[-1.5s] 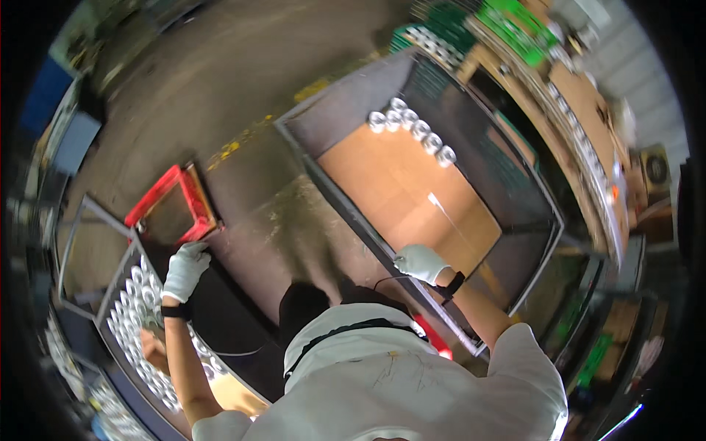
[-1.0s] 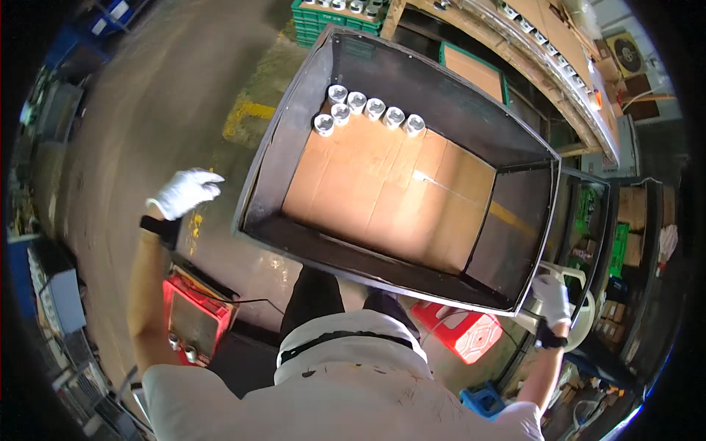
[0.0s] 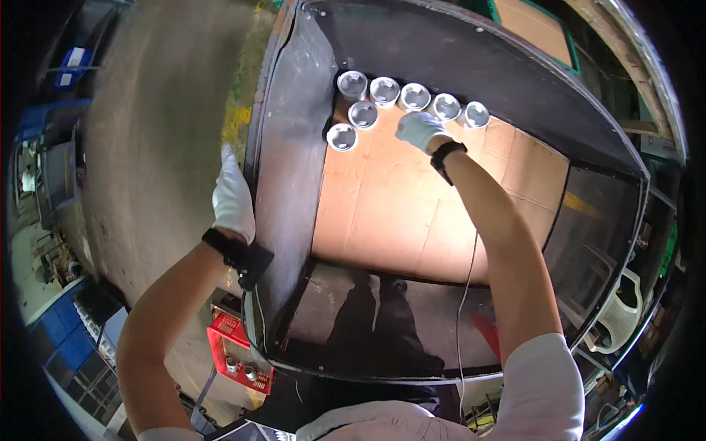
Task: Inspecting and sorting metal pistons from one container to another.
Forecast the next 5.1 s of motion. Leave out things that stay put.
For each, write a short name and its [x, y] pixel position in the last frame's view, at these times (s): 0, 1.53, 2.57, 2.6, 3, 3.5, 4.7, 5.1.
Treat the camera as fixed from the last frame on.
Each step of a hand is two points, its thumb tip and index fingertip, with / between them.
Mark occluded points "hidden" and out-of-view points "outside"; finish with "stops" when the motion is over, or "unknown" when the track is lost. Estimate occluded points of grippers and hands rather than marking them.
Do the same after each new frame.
silver metal piston: [342, 138] [357, 209] outside outside outside [404, 430] hidden hidden
silver metal piston: [363, 115] [369, 170] outside outside outside [400, 437] hidden hidden
left hand: [229, 164]/[231, 161] [238, 151]/[242, 156] [266, 133]/[258, 123] [278, 130]/[266, 119] [470, 210]/[442, 182] [564, 359]/[562, 328] [242, 244]/[239, 214] [233, 172]/[221, 159]
right hand: [396, 132]/[401, 130] [359, 187]/[365, 187] outside outside outside [399, 427]/[396, 424] [502, 413]/[500, 413] [624, 299]/[625, 293]

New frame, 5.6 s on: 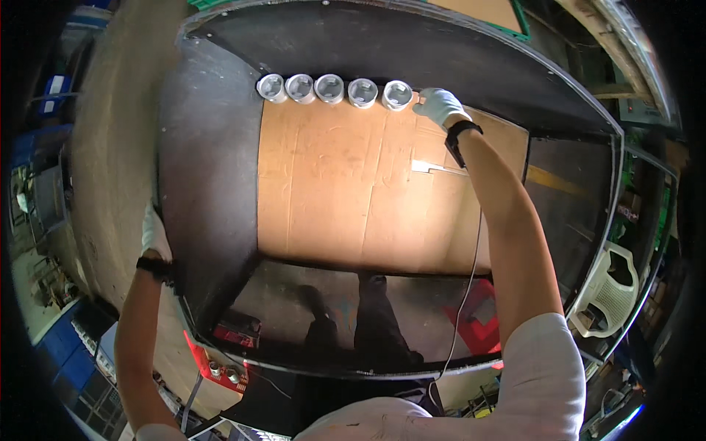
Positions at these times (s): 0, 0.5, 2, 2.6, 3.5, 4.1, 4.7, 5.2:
silver metal piston: [397, 96] [405, 97] [457, 434] outside [374, 427] [374, 432] hidden hidden
silver metal piston: [363, 93] [363, 93] [497, 428] outside [375, 440] outside hidden hidden
left hand: [152, 196]/[172, 197] [142, 211]/[154, 208] [171, 155]/[175, 157] [258, 163]/[265, 162] [516, 353]/[451, 278] [211, 257]/[217, 234] [165, 194]/[164, 190] [170, 189]/[189, 201]
right hand: [417, 104]/[426, 100] [407, 86]/[409, 84] [478, 428]/[483, 419] outside [375, 430]/[373, 428] [387, 435]/[385, 436] [544, 380]/[543, 379] [433, 108]/[433, 94]

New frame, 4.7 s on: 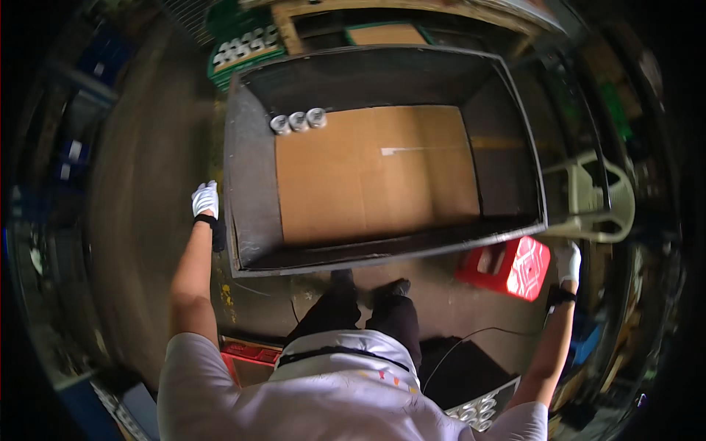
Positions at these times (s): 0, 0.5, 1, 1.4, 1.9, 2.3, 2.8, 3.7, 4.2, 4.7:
silver metal piston: [317, 118] [317, 118] [304, 128] [309, 136] [302, 142] [305, 194] [317, 208] [311, 198] stops
silver metal piston: [299, 121] [299, 121] [299, 121] [299, 121] [298, 116] [293, 162] stops
silver metal piston: [281, 125] [281, 125] [281, 125] [281, 125] [281, 125] [281, 125] [281, 125] [270, 128] [355, 185] [350, 196]
left hand: [206, 181]/[201, 187] [205, 187]/[216, 205] [201, 204]/[212, 208] [199, 202]/[204, 208] [200, 197]/[208, 205] [199, 196]/[213, 205] [201, 194]/[216, 201] [206, 201]/[208, 206] [199, 195]/[208, 201] [222, 177]/[211, 167]
right hand: [552, 246]/[552, 247] [350, 95]/[350, 91] [304, 123]/[308, 121] [309, 126]/[310, 126] [286, 139]/[286, 138] [301, 182]/[304, 177] [312, 202]/[311, 198] [271, 128]/[274, 129] [358, 182]/[360, 183] [361, 193]/[360, 188]

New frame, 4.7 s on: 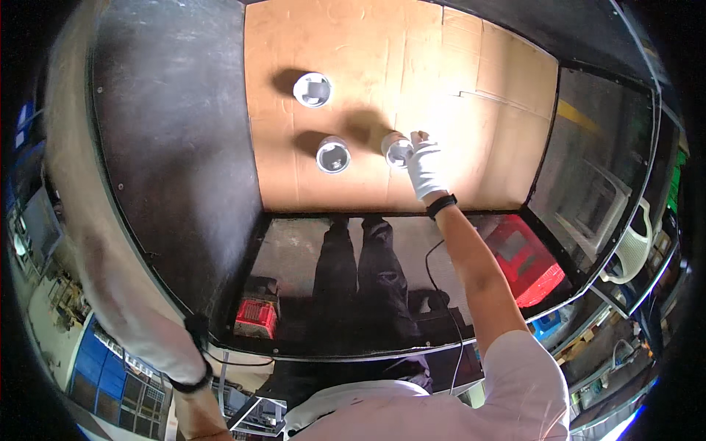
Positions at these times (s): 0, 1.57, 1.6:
silver metal piston: [333, 154] [309, 161] [333, 169]
silver metal piston: [313, 90] [311, 121] [340, 133]
silver metal piston: [397, 150] [465, 372] [466, 376]
left hand: [142, 249]/[112, 226] [312, 120]/[306, 125] [322, 129]/[314, 136]
right hand: [416, 149]/[417, 140] [473, 371]/[487, 351] [473, 378]/[486, 357]

